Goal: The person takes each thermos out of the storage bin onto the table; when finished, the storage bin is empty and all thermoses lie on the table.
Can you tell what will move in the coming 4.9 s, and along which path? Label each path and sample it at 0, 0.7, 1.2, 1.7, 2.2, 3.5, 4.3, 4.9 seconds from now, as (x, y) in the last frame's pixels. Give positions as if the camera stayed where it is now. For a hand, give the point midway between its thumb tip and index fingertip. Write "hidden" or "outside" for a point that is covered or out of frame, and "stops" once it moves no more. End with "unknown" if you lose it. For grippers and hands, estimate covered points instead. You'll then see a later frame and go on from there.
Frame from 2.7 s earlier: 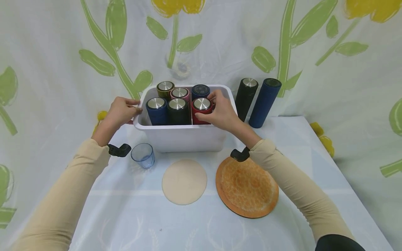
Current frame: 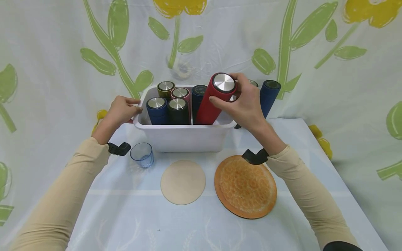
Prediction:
red thermos with steel lid: (214, 101) (218, 96) (225, 92) (238, 87) (256, 88) (289, 97) (296, 106) (295, 107)
right hand: (217, 87) (224, 83) (234, 79) (250, 77) (270, 78) (306, 86) (310, 93) (309, 95)

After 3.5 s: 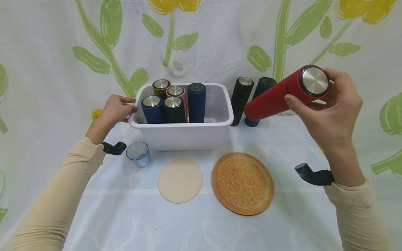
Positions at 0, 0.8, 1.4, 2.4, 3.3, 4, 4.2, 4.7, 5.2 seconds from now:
red thermos with steel lid: hidden (290, 102) (284, 103) (284, 102) (279, 101) (279, 104) (277, 105) (276, 102) (275, 101)
right hand: (301, 83) (305, 90) (304, 92) (300, 92) (294, 90) (293, 92) (291, 92) (293, 88) (290, 85)

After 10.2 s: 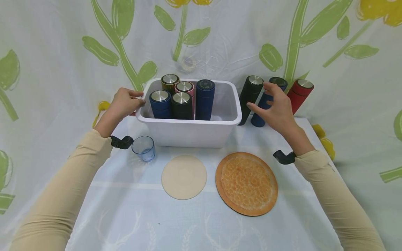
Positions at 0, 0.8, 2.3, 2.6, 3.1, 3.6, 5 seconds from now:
right hand: (256, 94) (244, 95) (227, 92) (223, 92) (217, 89) (210, 89) (201, 87)

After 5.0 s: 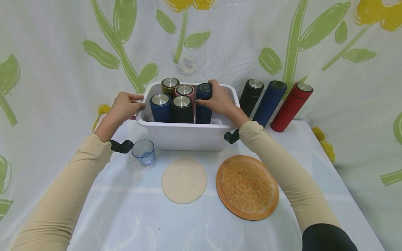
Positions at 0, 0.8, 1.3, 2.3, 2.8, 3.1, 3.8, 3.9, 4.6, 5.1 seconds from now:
navy blue thermos with black lid: (203, 103) (206, 104) (211, 103) (213, 94) (217, 94) (222, 93) (248, 92) (253, 92) (278, 94) (291, 98)
right hand: (201, 91) (203, 94) (208, 91) (211, 84) (215, 85) (221, 85) (252, 88) (256, 88) (284, 92) (296, 95)

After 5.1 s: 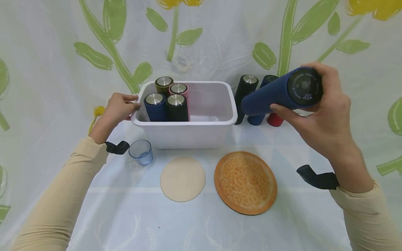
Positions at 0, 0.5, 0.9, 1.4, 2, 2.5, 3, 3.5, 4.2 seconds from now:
navy blue thermos with black lid: (281, 93) (287, 98) (293, 103) (294, 108) (297, 111) (302, 115) (305, 114) (308, 113) (307, 111)
right hand: (287, 90) (294, 95) (301, 99) (301, 101) (304, 103) (312, 105) (315, 103) (318, 100) (316, 97)

